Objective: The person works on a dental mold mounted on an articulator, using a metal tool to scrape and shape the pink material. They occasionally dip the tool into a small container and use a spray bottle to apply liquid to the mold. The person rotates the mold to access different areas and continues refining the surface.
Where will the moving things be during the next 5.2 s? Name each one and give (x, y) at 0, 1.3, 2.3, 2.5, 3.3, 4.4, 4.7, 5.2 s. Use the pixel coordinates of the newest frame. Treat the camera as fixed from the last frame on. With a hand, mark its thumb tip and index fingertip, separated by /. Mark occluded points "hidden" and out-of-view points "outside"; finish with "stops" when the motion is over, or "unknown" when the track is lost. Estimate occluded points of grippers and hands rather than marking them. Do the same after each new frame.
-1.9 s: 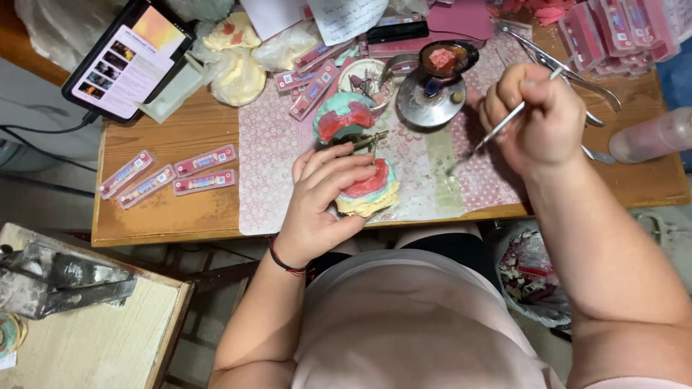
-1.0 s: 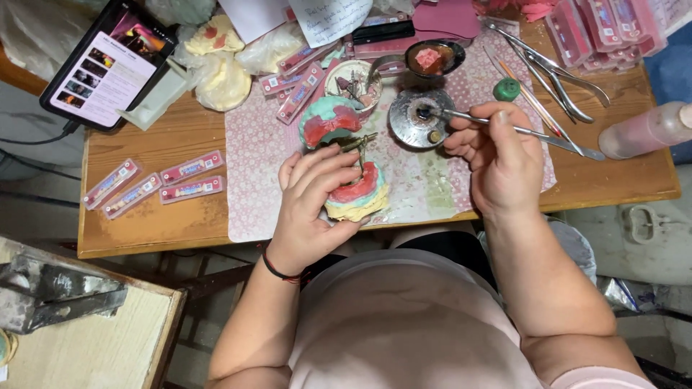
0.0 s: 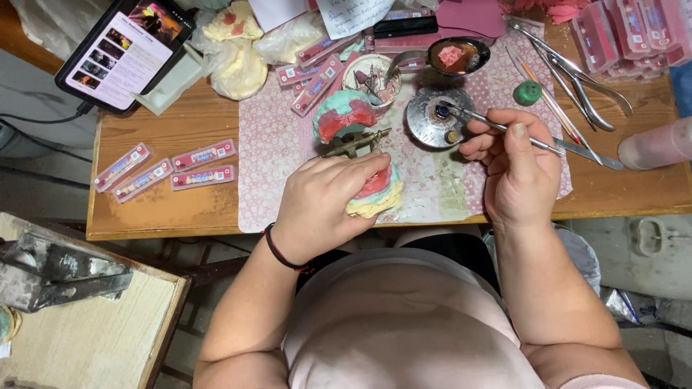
dental molds with pink wax on articulator: (357, 149) (341, 160) (340, 160) (339, 160) (336, 161) (332, 162) stops
metal wax carving tool: (505, 130) (505, 130) (504, 131) (504, 131) (438, 219) (371, 242) (400, 239) (394, 236)
left hand: (379, 206)/(385, 159) (381, 206)/(364, 167) (375, 202)/(360, 168) (375, 204)/(360, 168) (376, 202)/(362, 166) (353, 204)/(359, 167) (366, 208)/(361, 167) (379, 215)/(361, 167)
right hand: (518, 125)/(497, 114) (515, 126)/(498, 121) (515, 127)/(498, 123) (514, 127)/(497, 123) (426, 218)/(414, 206) (356, 251)/(358, 225) (380, 242)/(377, 223) (381, 248)/(372, 218)

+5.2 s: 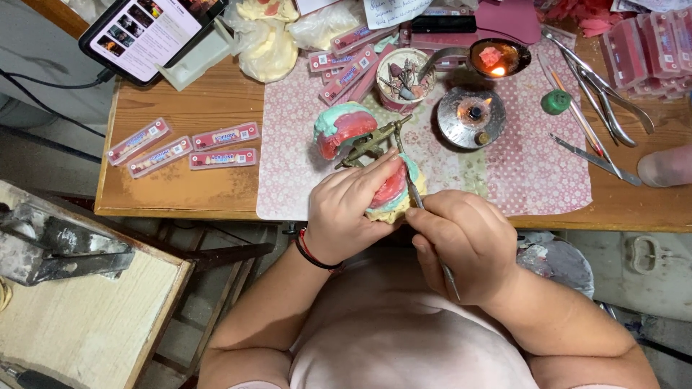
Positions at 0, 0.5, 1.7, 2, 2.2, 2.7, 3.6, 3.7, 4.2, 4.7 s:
metal wax carving tool: (430, 232) (429, 233) (430, 238) (436, 245) (442, 225) (487, 224) (579, 144) (547, 181) (463, 214) (463, 220)
left hand: (414, 211)/(400, 161) (411, 212)/(400, 160) (410, 203)/(401, 160) stops
right hand: (417, 244)/(407, 213) (415, 243)/(406, 214) (416, 251)/(408, 226) (417, 257)/(413, 226) (425, 236)/(415, 210) (467, 223)/(452, 204) (585, 132)/(546, 129) (537, 172)/(508, 166) (454, 217)/(436, 201) (451, 225)/(434, 205)

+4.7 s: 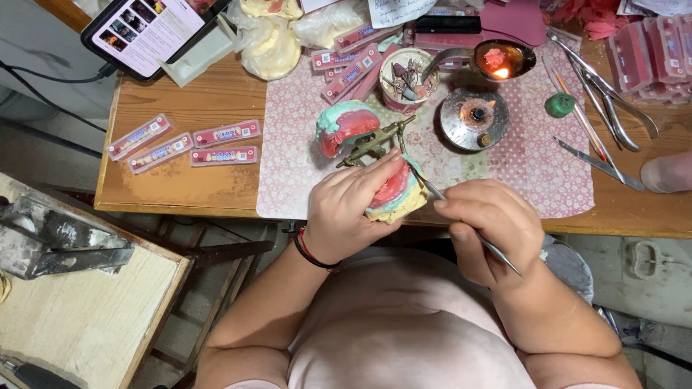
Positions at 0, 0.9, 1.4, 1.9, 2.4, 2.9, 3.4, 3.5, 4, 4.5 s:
metal wax carving tool: (465, 221) (503, 242) (549, 128) (547, 129) (549, 130) (565, 135) (560, 138) (560, 138) (553, 142) (443, 175)
left hand: (408, 199)/(403, 160) (410, 202)/(403, 161) (417, 207)/(405, 159) (385, 215)/(411, 164) (384, 216)/(411, 163) (375, 218)/(401, 165) (410, 222)/(397, 164) (401, 214)/(393, 166) (337, 106)/(309, 61) (350, 107)/(333, 73)
right hand: (453, 226)/(436, 206) (485, 250)/(461, 226) (572, 116)/(541, 120) (576, 117)/(539, 121) (577, 117)/(540, 121) (590, 125)/(556, 132) (601, 126)/(562, 135) (602, 127)/(562, 135) (559, 142)/(549, 129) (412, 212)/(435, 186)

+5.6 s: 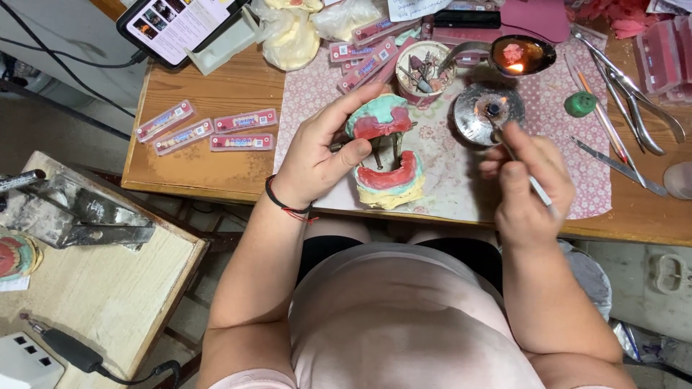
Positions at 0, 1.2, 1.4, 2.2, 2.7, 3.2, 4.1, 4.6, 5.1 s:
dental molds with pink wax on articulator: (385, 150) (394, 165) (393, 165) (386, 166) (383, 155) (381, 148) (375, 159) (367, 161) (368, 161)
metal wax carving tool: (523, 168) (460, 174) (467, 180) (466, 182) (463, 182) (547, 158) (518, 165) (433, 176) (425, 178)
left hand: (368, 144)/(376, 88) (379, 179)/(394, 130) (377, 177)/(391, 130) (371, 175)/(385, 128) (367, 145)/(374, 99) (370, 134)/(365, 68) (384, 130)/(382, 86) (381, 130)/(381, 90) (379, 132)/(386, 92)
right hand: (509, 165)/(512, 130) (408, 208)/(447, 193) (405, 208)/(451, 198) (403, 206)/(444, 203) (405, 208)/(440, 198) (548, 148)/(531, 130) (500, 159)/(505, 125) (392, 149)/(421, 160) (383, 150)/(408, 163)

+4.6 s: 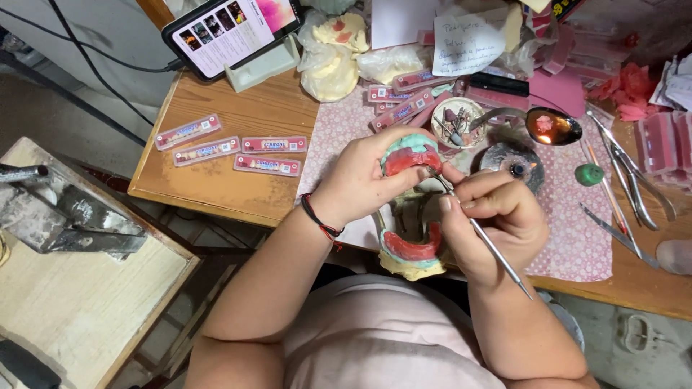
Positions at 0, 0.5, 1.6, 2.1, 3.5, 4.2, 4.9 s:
metal wax carving tool: (478, 230) (474, 233) (475, 232) (474, 240) (465, 237) stops
right hand: (438, 198)/(466, 212) (433, 199)/(457, 215) (440, 193)/(458, 217) (433, 203)/(458, 222) (437, 191)/(449, 211) (435, 186)/(451, 218) (439, 187)/(454, 219)

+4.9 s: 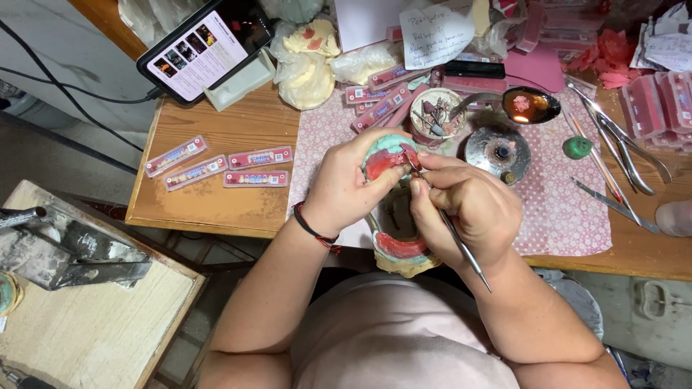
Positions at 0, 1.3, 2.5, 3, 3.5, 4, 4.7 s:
dental molds with pink wax on articulator: (396, 203) (396, 207) (402, 210) (404, 224) (411, 232) (406, 235) (407, 206)
metal wax carving tool: (448, 223) (460, 202) (659, 143) (629, 167) (574, 186) (560, 182) (554, 179)
left hand: (402, 167)/(406, 132) (395, 178)/(406, 139) (402, 184)/(413, 151) (405, 198)/(428, 181) (422, 219)/(443, 201) (419, 233)/(440, 198) (425, 170)/(428, 135)
right hand: (414, 176)/(434, 205) (409, 176)/(444, 190) (615, 89)/(648, 100) (603, 168)/(625, 125) (567, 187)/(575, 181) (558, 181)/(561, 175) (545, 178)/(547, 168)

